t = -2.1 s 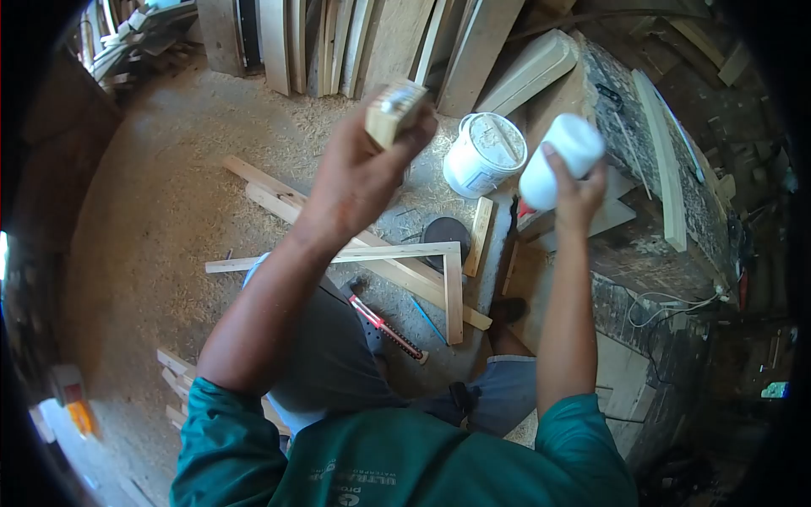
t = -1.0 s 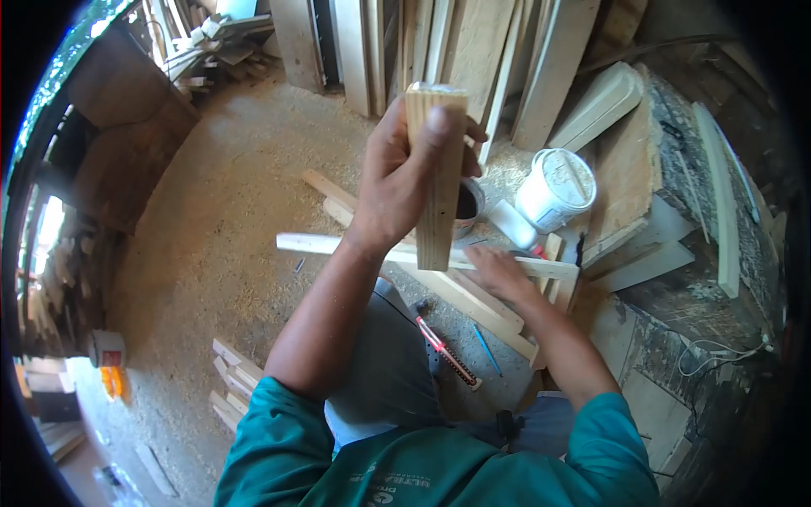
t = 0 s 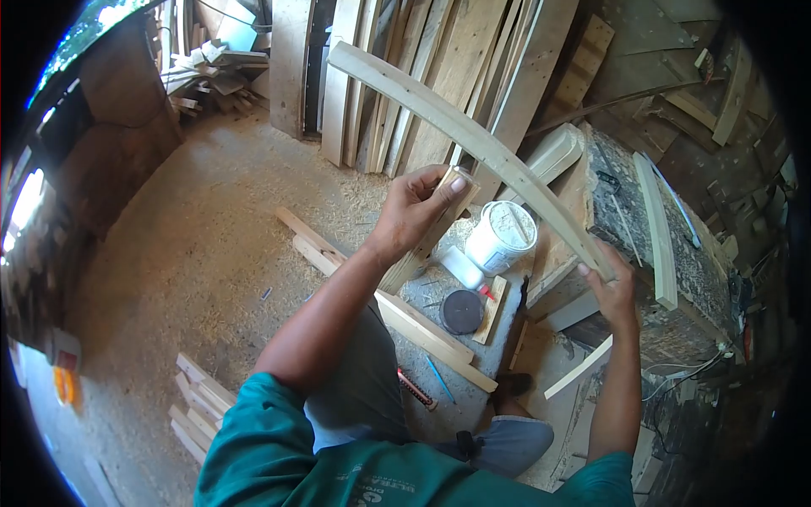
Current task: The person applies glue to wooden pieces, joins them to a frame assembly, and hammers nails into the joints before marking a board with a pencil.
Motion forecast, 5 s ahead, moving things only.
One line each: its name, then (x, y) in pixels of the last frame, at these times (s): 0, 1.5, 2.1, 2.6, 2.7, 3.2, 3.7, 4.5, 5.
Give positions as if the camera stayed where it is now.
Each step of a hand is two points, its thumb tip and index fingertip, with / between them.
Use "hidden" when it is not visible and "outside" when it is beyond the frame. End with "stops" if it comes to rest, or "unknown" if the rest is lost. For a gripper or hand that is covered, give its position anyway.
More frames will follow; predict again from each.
short wooden block: (428, 231) (421, 237) (429, 233) (464, 257) (475, 268) (478, 293) stops
L-shaped wooden frame: (488, 147) (491, 168) (495, 180) (534, 235) (541, 251) (535, 285) (533, 286) (544, 287) (536, 285)
left hand: (462, 181)/(468, 185) (454, 178)/(461, 180) (456, 182)/(456, 192) (488, 225)/(490, 233) (493, 241)/(497, 246) (489, 278)/(489, 277) (494, 281)/(484, 267) (485, 287)/(482, 273) (488, 288)/(483, 272)
right hand: (583, 266)/(591, 240) (596, 268)/(604, 236) (596, 272)/(602, 237) (597, 293)/(600, 263) (597, 303)/(599, 274) (578, 319)/(577, 295) (580, 311)/(576, 291) (476, 293)/(499, 286) (475, 285)/(490, 280)

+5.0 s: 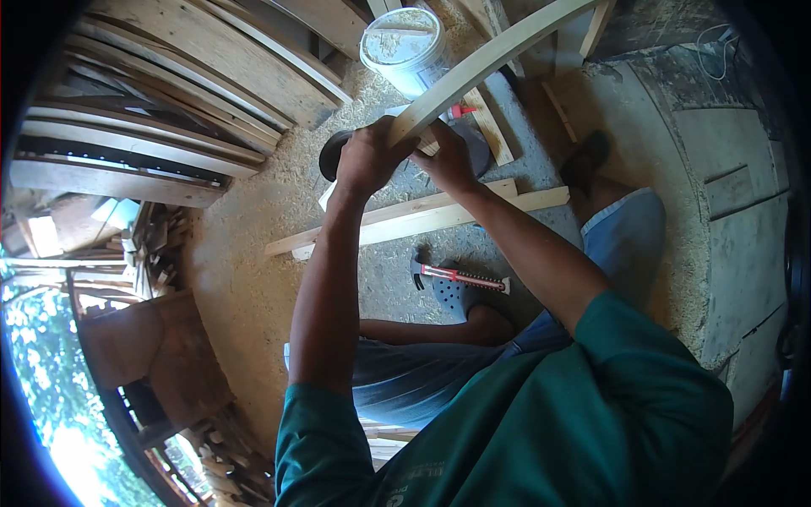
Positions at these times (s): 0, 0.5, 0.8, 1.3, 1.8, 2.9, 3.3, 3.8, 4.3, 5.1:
short wooden block: (426, 141) (426, 140) (426, 140) (427, 139) (427, 139) (415, 151) (412, 148) (412, 149) (410, 155) (409, 158)
L-shaped wooden frame: (461, 79) (463, 79) (459, 78) (458, 79) (457, 79) (435, 97) (433, 95) (434, 94) (429, 97) (429, 98)
right hand: (410, 147)/(417, 124) (409, 147)/(417, 123) (407, 147)/(416, 123) (407, 149)/(414, 123) (412, 150)/(415, 121) (459, 224)/(460, 218) (423, 180)/(423, 177) (412, 187)/(411, 185) (428, 117)/(430, 112) (405, 109)/(407, 103)

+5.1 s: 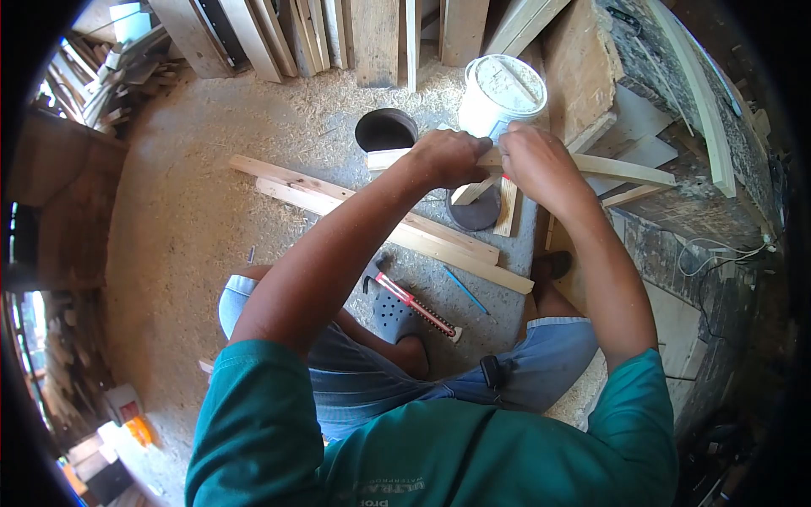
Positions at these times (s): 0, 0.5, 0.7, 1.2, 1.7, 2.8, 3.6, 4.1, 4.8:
red-handled claw hammer: (411, 299) (403, 297) (409, 297) (570, 231) (582, 210) (568, 220) (525, 184) (524, 183) (530, 185)
right hand: (509, 154)/(511, 149) (405, 317)/(415, 302) (414, 318)/(420, 302) (569, 259)/(574, 226) (580, 230)/(586, 195) (569, 228)/(576, 223) (492, 177)/(502, 181) (493, 174)/(506, 185) (502, 181)/(507, 183)

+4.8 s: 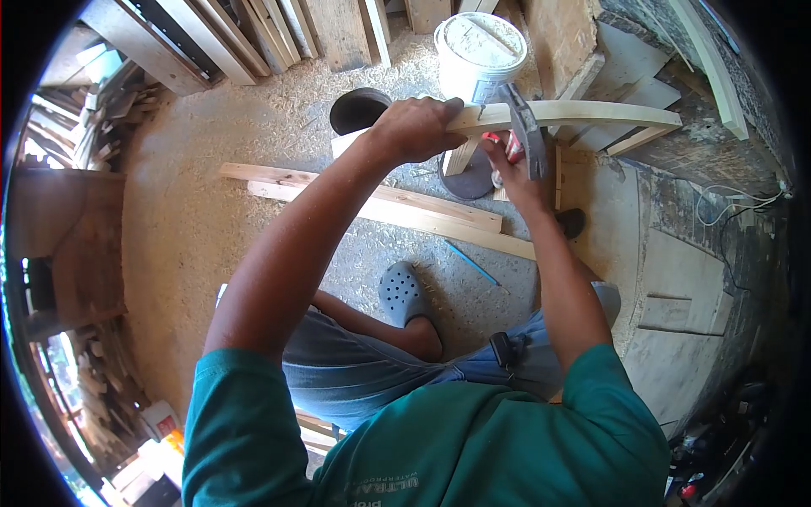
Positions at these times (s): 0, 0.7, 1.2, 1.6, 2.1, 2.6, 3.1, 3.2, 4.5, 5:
short wooden block: (460, 155) (457, 156) (455, 157) (456, 155) (455, 156) (456, 156) (455, 157) (454, 157) (464, 131) (468, 135)
L-shaped wooden frame: (509, 114) (507, 116) (504, 116) (501, 114) (505, 115) (508, 116) (509, 116) (510, 113) (507, 95) (510, 103)
red-handled claw hammer: (517, 143) (563, 135) (565, 140) (688, 208) (576, 140) (545, 160) (550, 170) (531, 221) (461, 288) (461, 288)
right hand: (483, 144)/(491, 144) (568, 158)/(567, 101) (568, 166)/(574, 115) (644, 196)/(690, 134) (568, 180)/(564, 146) (546, 182)/(538, 135) (549, 193)/(544, 142) (524, 242)/(521, 198) (431, 128)/(448, 111) (437, 132)/(443, 125)

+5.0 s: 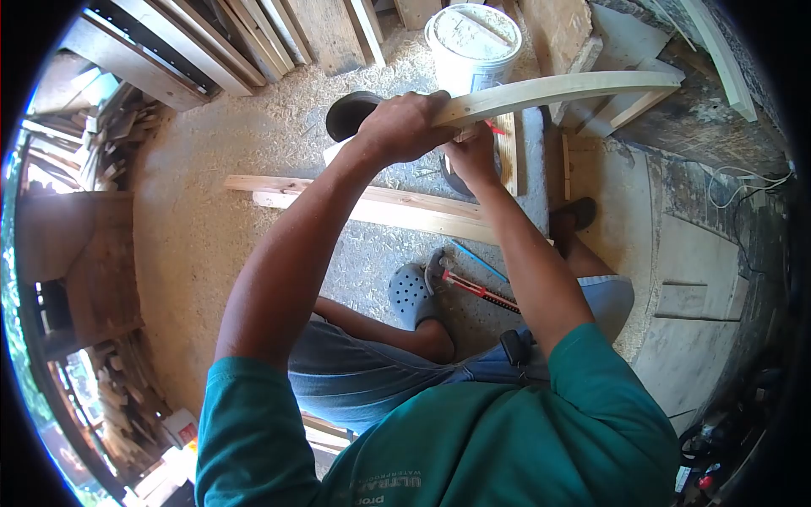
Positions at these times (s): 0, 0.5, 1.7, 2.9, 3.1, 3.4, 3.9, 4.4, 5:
short wooden block: (465, 133) (462, 139) (454, 151) (450, 156) (449, 157) (448, 160) (448, 157) (436, 164) (448, 162)
red-handled claw hammer: (471, 288) (471, 288) (471, 288) (471, 288) (471, 288) (471, 288) (466, 284) (506, 240) (534, 141)
small metal nail: hidden hidden hidden (481, 113) (466, 108) (444, 108) hidden hidden hidden
left hand: (449, 133)/(438, 112) (455, 135)/(440, 114) (461, 148)/(445, 113) (444, 144)/(442, 112) (443, 145)/(446, 109) (442, 153)/(442, 126) (467, 125)/(456, 123) (460, 131)/(445, 125) (454, 145)/(436, 117)
right hand: (432, 133)/(438, 125) (437, 128)/(451, 116) (420, 186)/(422, 181) (479, 117)/(482, 112) (472, 111)/(475, 110) (455, 110)/(458, 110) (459, 302)/(455, 280) (501, 256)/(497, 233) (543, 155)/(533, 98)

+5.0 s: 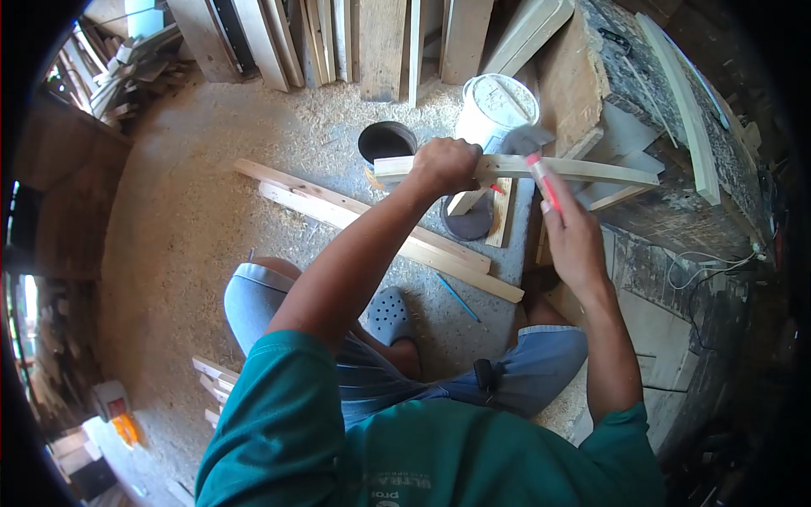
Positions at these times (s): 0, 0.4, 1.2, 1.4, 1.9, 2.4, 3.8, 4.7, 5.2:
short wooden block: (466, 199) (464, 201) (464, 202) (465, 202) (421, 180) hidden hidden hidden hidden
L-shaped wooden frame: (522, 166) (517, 168) (519, 170) (520, 171) (497, 151) (373, 198) (325, 195) (320, 200) (331, 192)
red-handled claw hammer: (547, 193) (549, 192) (542, 202) (555, 191) (611, 284) (573, 254) (459, 163) stops
left hand: (476, 186)/(467, 161) (476, 188)/(467, 161) (474, 194)/(466, 165) (474, 196)/(467, 167) (423, 179)/(407, 143) (254, 254)/(239, 233) (187, 276)/(190, 257) (384, 156)/(389, 154) (383, 161)/(386, 157)
right hand: (554, 202)/(556, 162) (548, 203)/(548, 165) (545, 211)/(543, 173) (550, 204)/(554, 166) (596, 279)/(592, 282) (564, 236)/(561, 239) (433, 153)/(446, 158) stops

